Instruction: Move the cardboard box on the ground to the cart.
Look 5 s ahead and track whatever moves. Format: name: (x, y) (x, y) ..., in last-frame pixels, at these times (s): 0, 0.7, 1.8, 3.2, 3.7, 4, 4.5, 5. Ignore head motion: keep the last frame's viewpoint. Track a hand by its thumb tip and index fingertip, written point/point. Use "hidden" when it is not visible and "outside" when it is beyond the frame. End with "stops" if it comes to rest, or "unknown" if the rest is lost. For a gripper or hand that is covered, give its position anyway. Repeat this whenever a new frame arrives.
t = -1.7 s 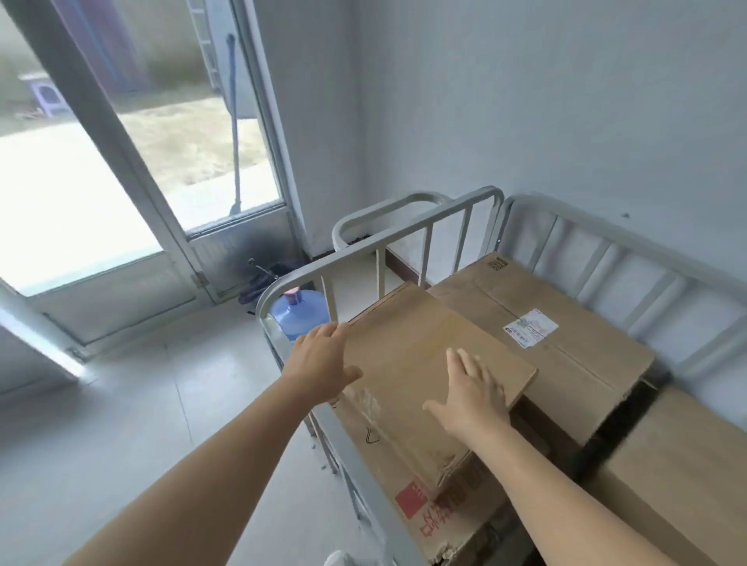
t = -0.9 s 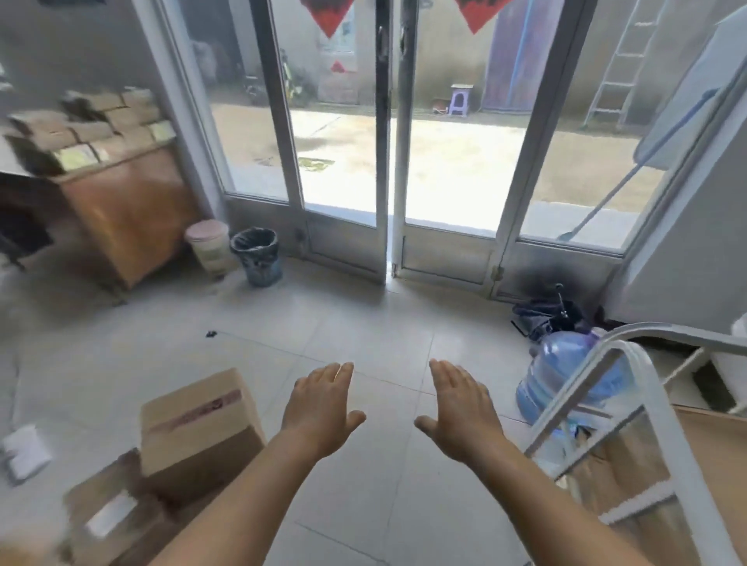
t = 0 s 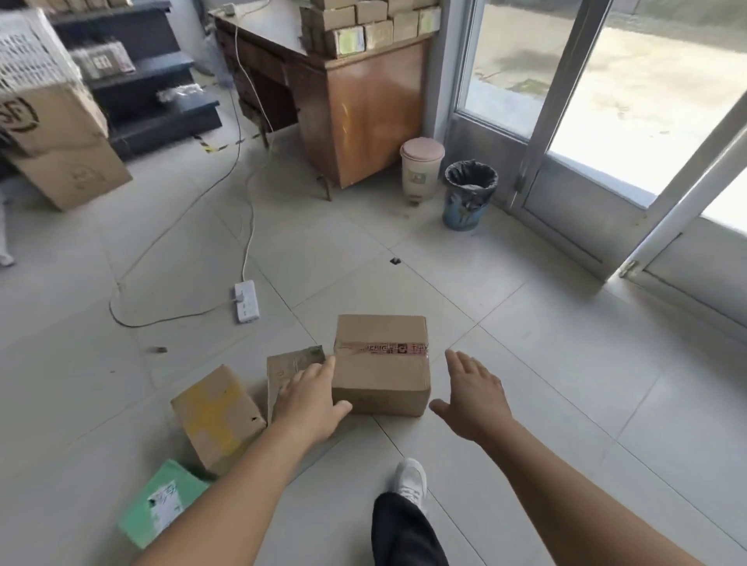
cardboard box with red printed tape: (382, 362) (382, 362) (392, 358) (644, 321) outside hidden hidden hidden
left hand: (350, 393)/(330, 347) (354, 338)/(339, 317) (361, 350)/(336, 323) (555, 275)/(547, 181) outside unknown
right hand: (431, 395)/(449, 342) (415, 332)/(432, 310) (414, 358)/(435, 338) (728, 395)/outside unknown

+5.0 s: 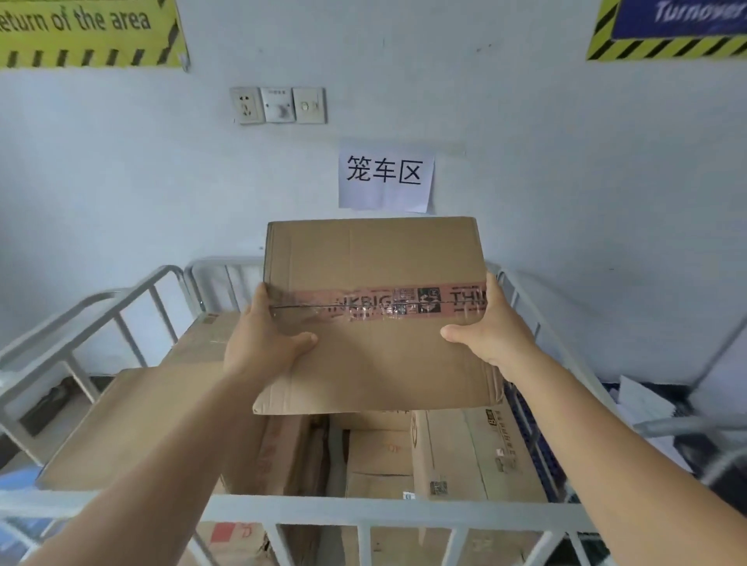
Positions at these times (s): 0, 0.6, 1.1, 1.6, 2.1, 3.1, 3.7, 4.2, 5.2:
cardboard box with red printed tape: (376, 315) (428, 308) (437, 317) (436, 319) (443, 329) stops
left hand: (316, 336)/(284, 302) (389, 304)/(365, 277) (412, 297)/(397, 280) (414, 291)/(406, 287) (440, 307)/(431, 291) outside unknown
right hand: (442, 329)/(490, 270) (477, 306)/(511, 271) (477, 298)/(491, 280) (473, 293)/(484, 284) (476, 309)/(492, 292) outside unknown

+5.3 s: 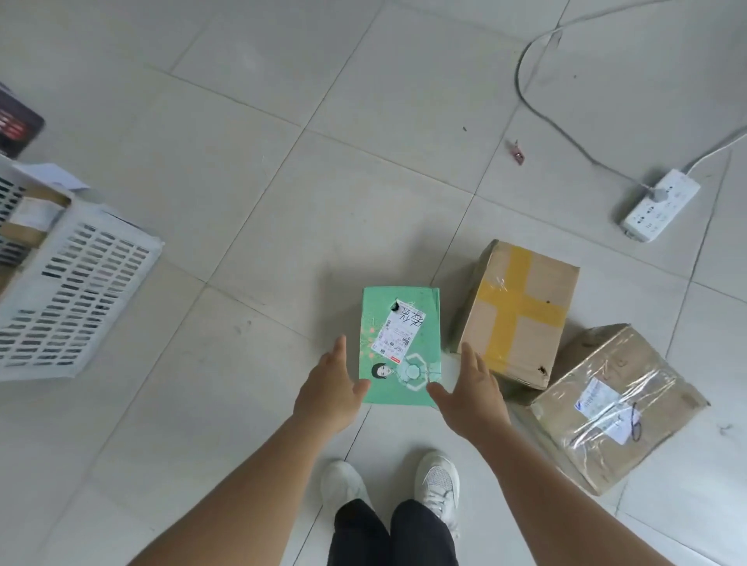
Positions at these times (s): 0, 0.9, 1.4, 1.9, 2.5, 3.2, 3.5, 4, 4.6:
green printed box: (400, 345) (397, 340) (340, 272) outside hidden hidden hidden hidden hidden
left hand: (367, 372)/(338, 329) (375, 365)/(347, 331) (303, 318)/(246, 267) outside unknown
right hand: (430, 379)/(467, 338) (406, 369)/(439, 332) (360, 315)/(404, 246) outside unknown

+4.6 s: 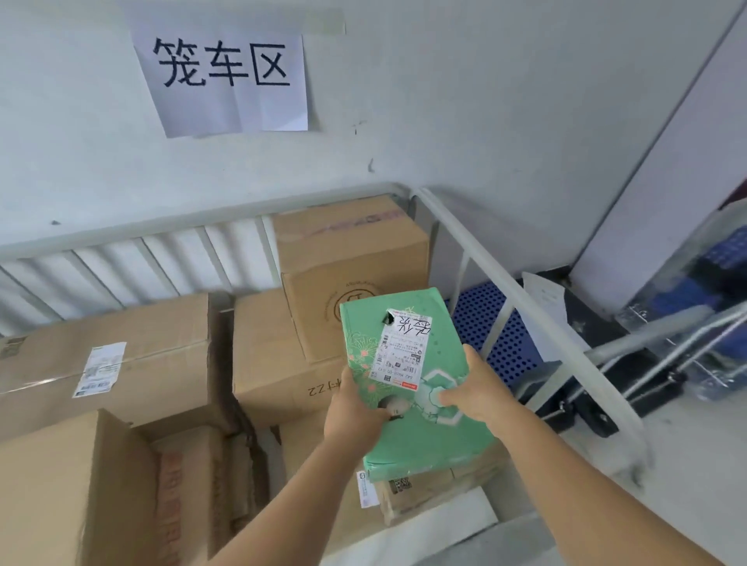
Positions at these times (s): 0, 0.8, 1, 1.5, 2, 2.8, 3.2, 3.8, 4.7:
green printed box: (411, 379) (423, 395) (433, 388) stops
left hand: (390, 410)/(359, 370) (407, 428)/(382, 371) (416, 442)/(407, 378) outside unknown
right hand: (443, 400)/(449, 363) (455, 409)/(480, 377) (462, 428)/(500, 386) outside unknown

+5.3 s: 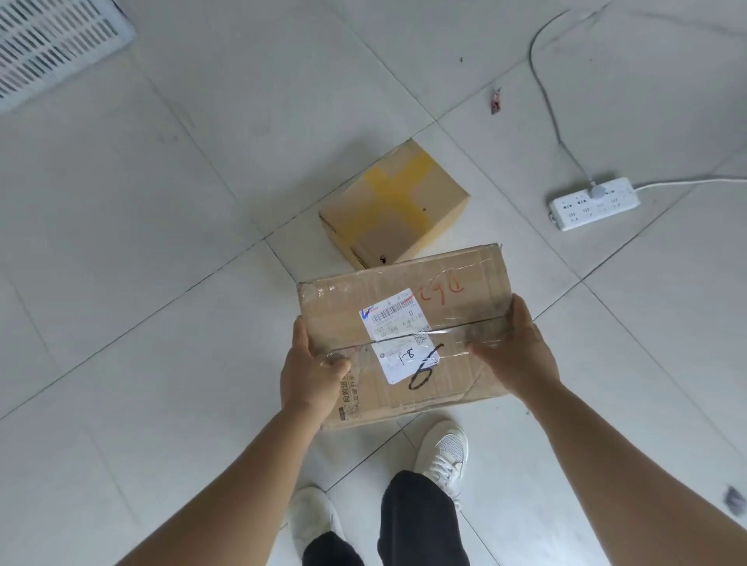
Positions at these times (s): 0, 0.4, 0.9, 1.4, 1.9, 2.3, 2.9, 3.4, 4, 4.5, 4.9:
SF cardboard box with white label: (406, 335) (226, 297) hidden hidden hidden hidden hidden hidden hidden hidden hidden
left hand: (344, 361)/(320, 324) (43, 380)/outside unknown
right hand: (469, 338)/(500, 305) (365, 298)/(426, 206) unknown

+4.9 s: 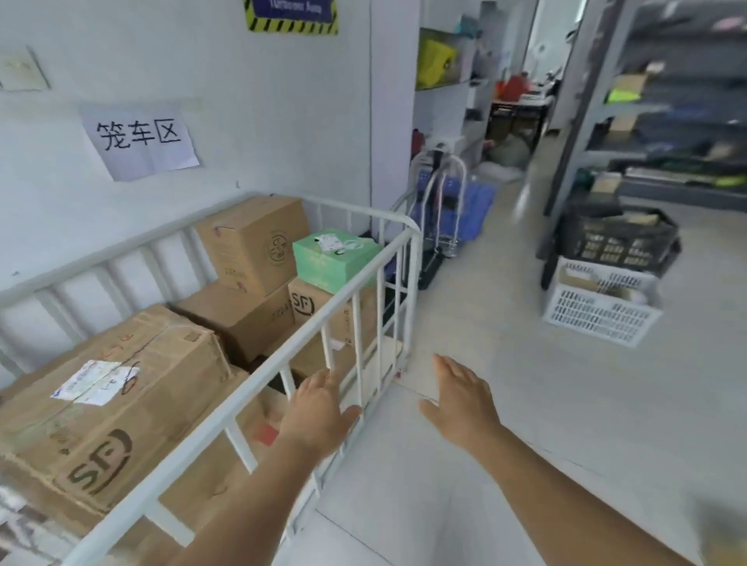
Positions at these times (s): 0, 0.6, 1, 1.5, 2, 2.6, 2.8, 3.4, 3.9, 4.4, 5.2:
cardboard box with yellow tape cross: outside outside outside outside outside outside outside outside outside outside (644, 299)
left hand: (360, 399)/(340, 361) (692, 505)/(656, 445) outside outside outside outside outside outside outside outside (656, 326)/(608, 301)
right hand: (420, 392)/(435, 349) outside outside outside outside outside outside outside outside outside (694, 286)/(692, 237)

